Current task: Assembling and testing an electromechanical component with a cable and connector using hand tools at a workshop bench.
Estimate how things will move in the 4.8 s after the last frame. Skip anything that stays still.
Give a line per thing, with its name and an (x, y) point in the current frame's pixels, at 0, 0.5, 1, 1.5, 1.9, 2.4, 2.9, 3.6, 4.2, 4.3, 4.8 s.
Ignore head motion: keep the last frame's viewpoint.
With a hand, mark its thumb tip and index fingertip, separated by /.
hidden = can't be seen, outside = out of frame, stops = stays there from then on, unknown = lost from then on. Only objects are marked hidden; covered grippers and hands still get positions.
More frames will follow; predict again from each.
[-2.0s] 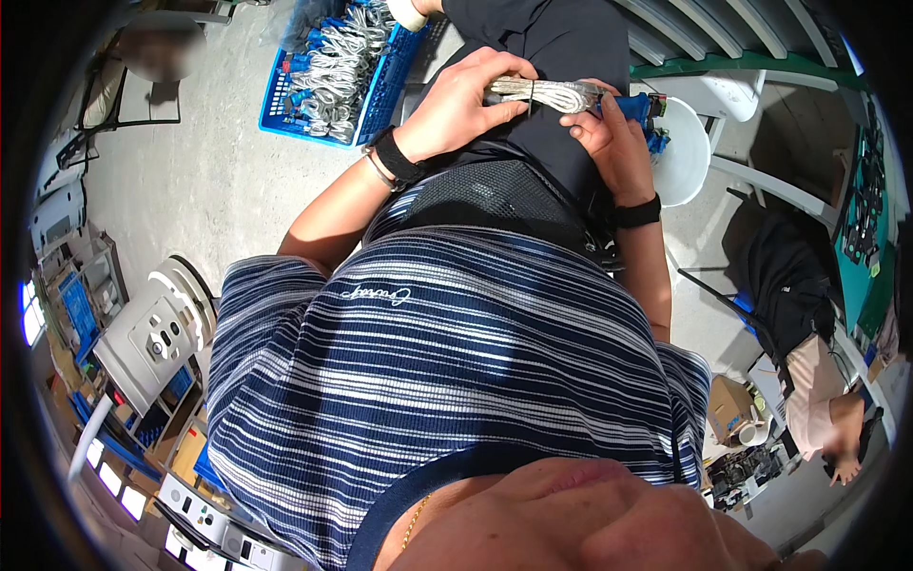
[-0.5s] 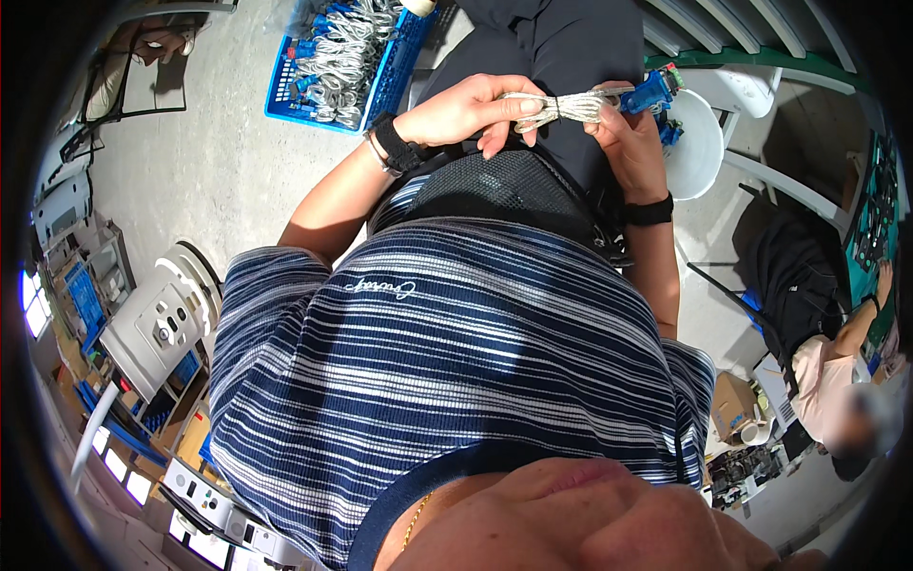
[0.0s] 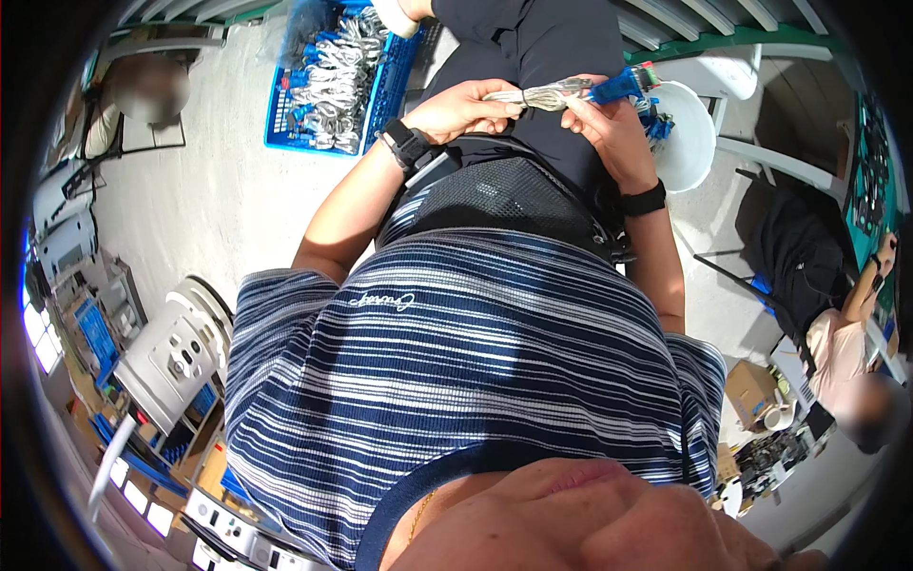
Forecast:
coiled silver cable with blue connector: (556, 94) (557, 69) (579, 86) outside hidden hidden hidden hidden hidden hidden hidden
small green and black test plug: (646, 76) (656, 71) (676, 85) hidden hidden hidden hidden hidden hidden hidden hidden
left hand: (515, 106)/(526, 103) (502, 71)/(520, 68) (525, 81)/(541, 79) (600, 14)/(600, 10) unknown
right hand: (575, 102)/(568, 86) (599, 79)/(587, 66) (614, 94)/(604, 79) outside unknown

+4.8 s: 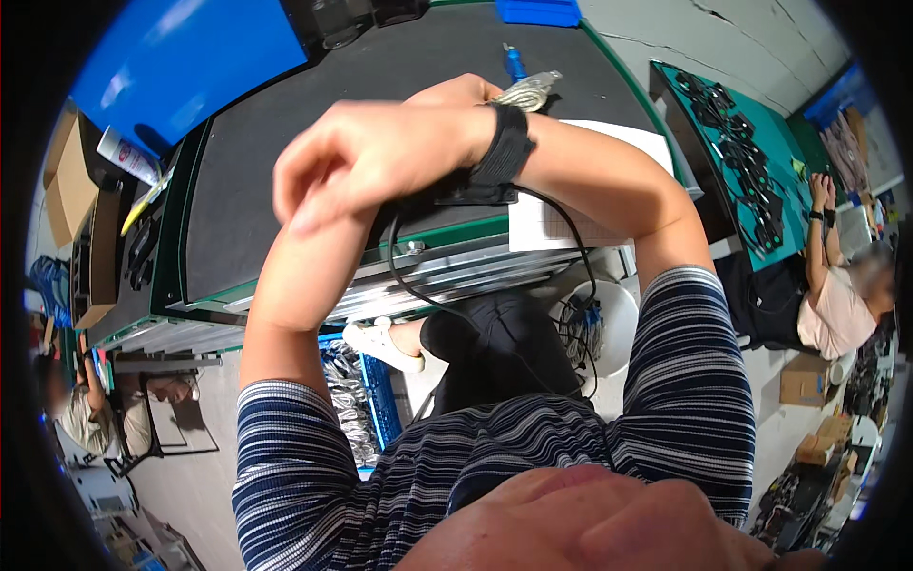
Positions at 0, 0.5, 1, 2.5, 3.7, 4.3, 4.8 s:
coiled silver cable with blue connector: (525, 93) (442, 30) (441, 1) (463, 21) (477, 30) stops
left hand: (511, 123)/(502, 124) (456, 44)/(455, 55) outside/(421, 6) (432, 49)/(409, 33) (448, 54)/(420, 53) (446, 57)/(410, 59) (446, 58)/(419, 62)
right hand: (298, 228)/(292, 229) outside (435, 9)/outside (437, 19)/(432, 32) (442, 19)/(441, 31) stops

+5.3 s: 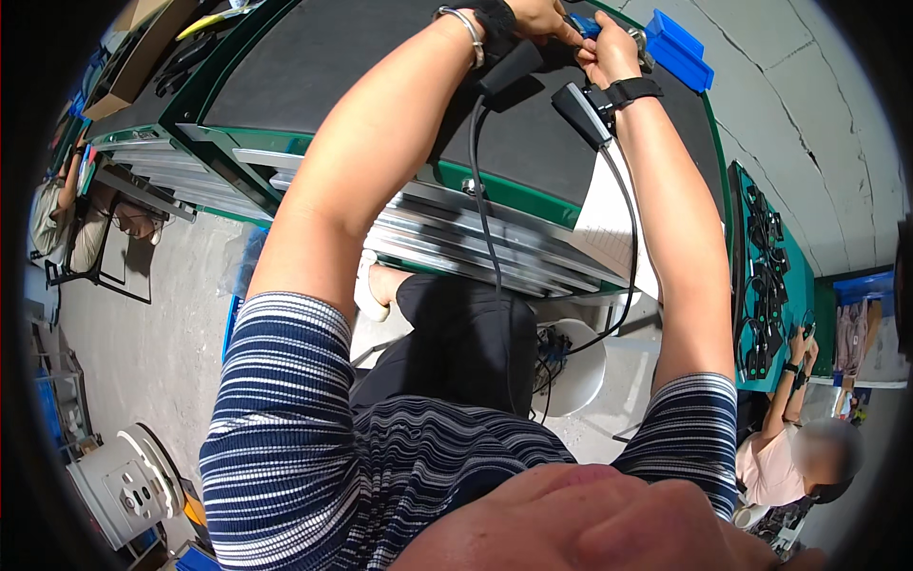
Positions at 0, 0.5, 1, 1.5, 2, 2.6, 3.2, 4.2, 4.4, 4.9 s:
coiled silver cable with blue connector: (625, 37) (638, 40) (627, 34) (626, 31) (623, 31) (620, 30) (597, 13) (612, 13) stops
small green and black test plug: (562, 16) (556, 6) (587, 24) (582, 20) (574, 19) hidden hidden (573, 81) stops
left hand: (578, 40)/(550, 30) (573, 29)/(558, 26) (603, 44)/(584, 19) (594, 36)/(579, 16) (589, 37)/(574, 20) (576, 33)/(568, 20) (568, 10)/(558, 15) (593, 4)/(586, 18) outside/(584, 17) (587, 7)/(585, 21)
right hand: (597, 12)/(589, 22) (633, 28)/(619, 31) (624, 17)/(605, 21) (618, 12)/(600, 16) (610, 8)/(594, 18) (594, 5)/(587, 19) (616, 10)/(580, 16) (622, 0)/(599, 9) stops

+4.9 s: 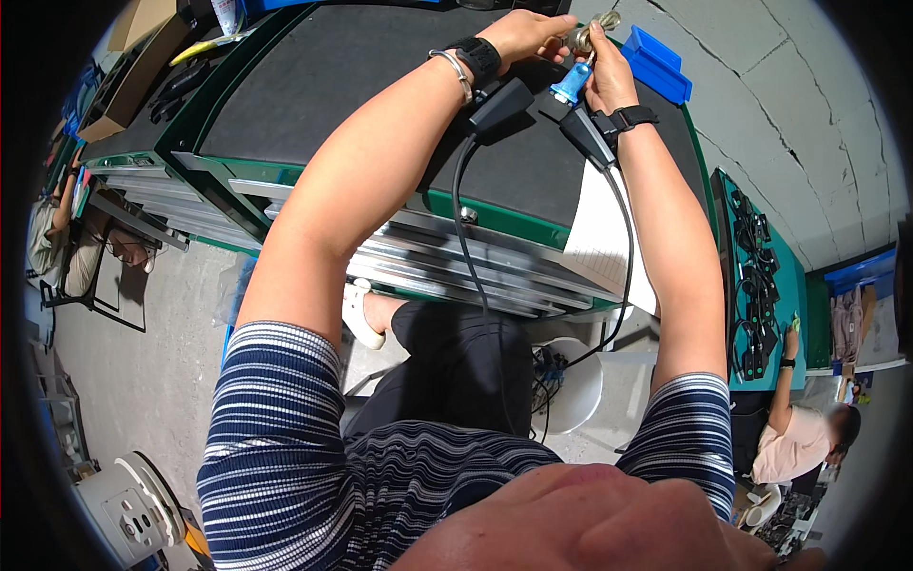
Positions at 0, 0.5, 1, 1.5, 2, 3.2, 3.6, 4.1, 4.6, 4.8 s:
coiled silver cable with blue connector: (588, 36) (591, 32) (594, 33) (597, 17) (590, 15) (596, 18) (589, 17) (586, 26) stops
left hand: (568, 30)/(566, 43) (567, 22)/(573, 37) (561, 28)/(563, 40) (583, 26)/(580, 51) (585, 39)/(562, 32) (591, 36)/(577, 59) (580, 52)/(557, 51) (578, 21)/(568, 44) (572, 29)/(562, 41) (577, 34)/(565, 51)
right hand: (596, 24)/(579, 34) (598, 22)/(576, 28) (583, 26)/(575, 28) (591, 18)/(573, 11) (597, 13)/(571, 12) (606, 18)/(578, 12) (593, 19)/(573, 13) (593, 23)/(573, 14) (586, 26)/(566, 24) (582, 27)/(567, 25)

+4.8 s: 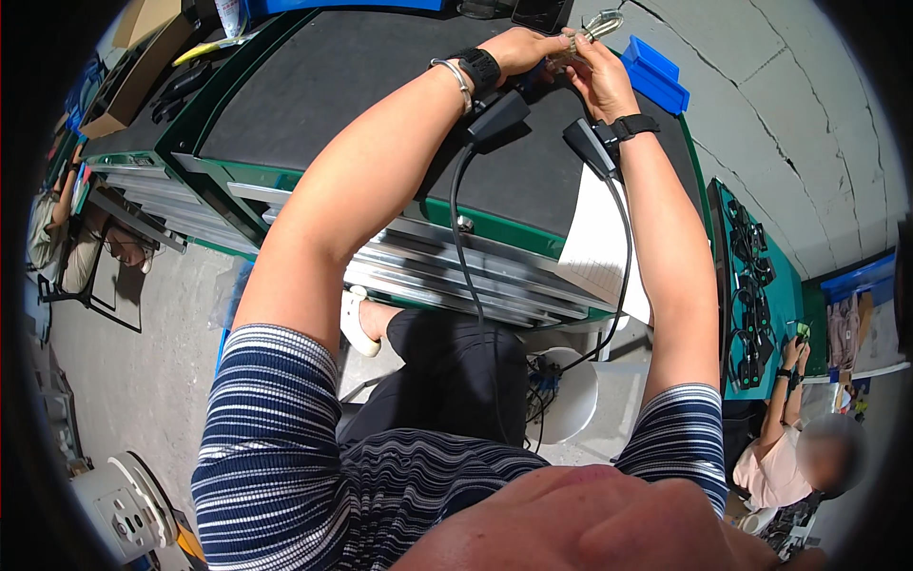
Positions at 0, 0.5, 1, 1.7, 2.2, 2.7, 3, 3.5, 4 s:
left hand: (575, 44)/(563, 61) (574, 44)/(556, 50) (581, 57)/(553, 50) (585, 46)/(569, 68) (582, 46)/(580, 65) (579, 53)/(554, 52) (581, 46)/(556, 49) (568, 52)/(553, 59) (568, 61)/(553, 59)

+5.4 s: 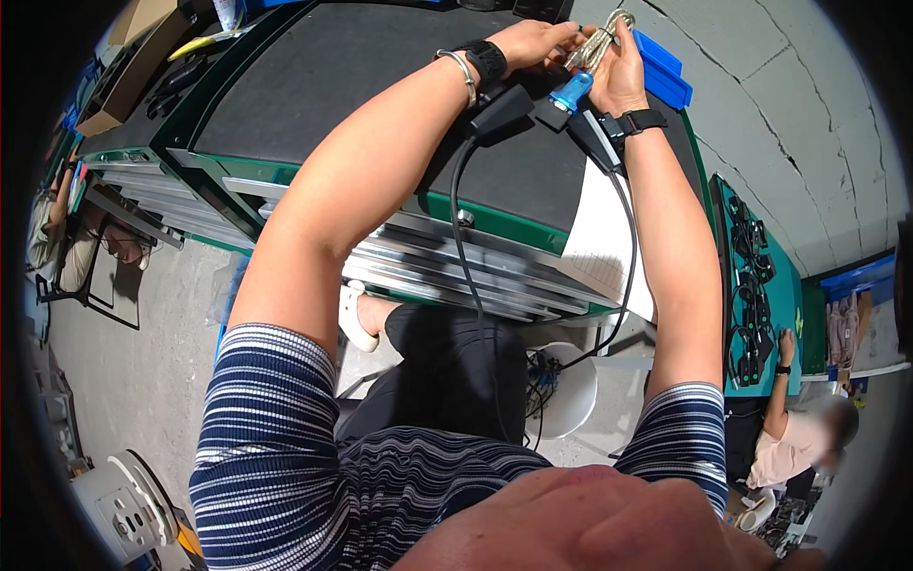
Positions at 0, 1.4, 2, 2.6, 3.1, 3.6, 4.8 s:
left hand: (577, 25)/(573, 52) (590, 51)/(572, 70) (597, 80)/(569, 86) (582, 64)/(575, 73) (588, 70)/(568, 81) (592, 94)/(566, 85) (579, 42)/(569, 64)
right hand: (621, 24)/(584, 27) (595, 31)/(573, 35) (610, 26)/(590, 31) (599, 28)/(583, 39) (600, 28)/(581, 35) (603, 27)/(589, 35) (579, 31)/(566, 40)

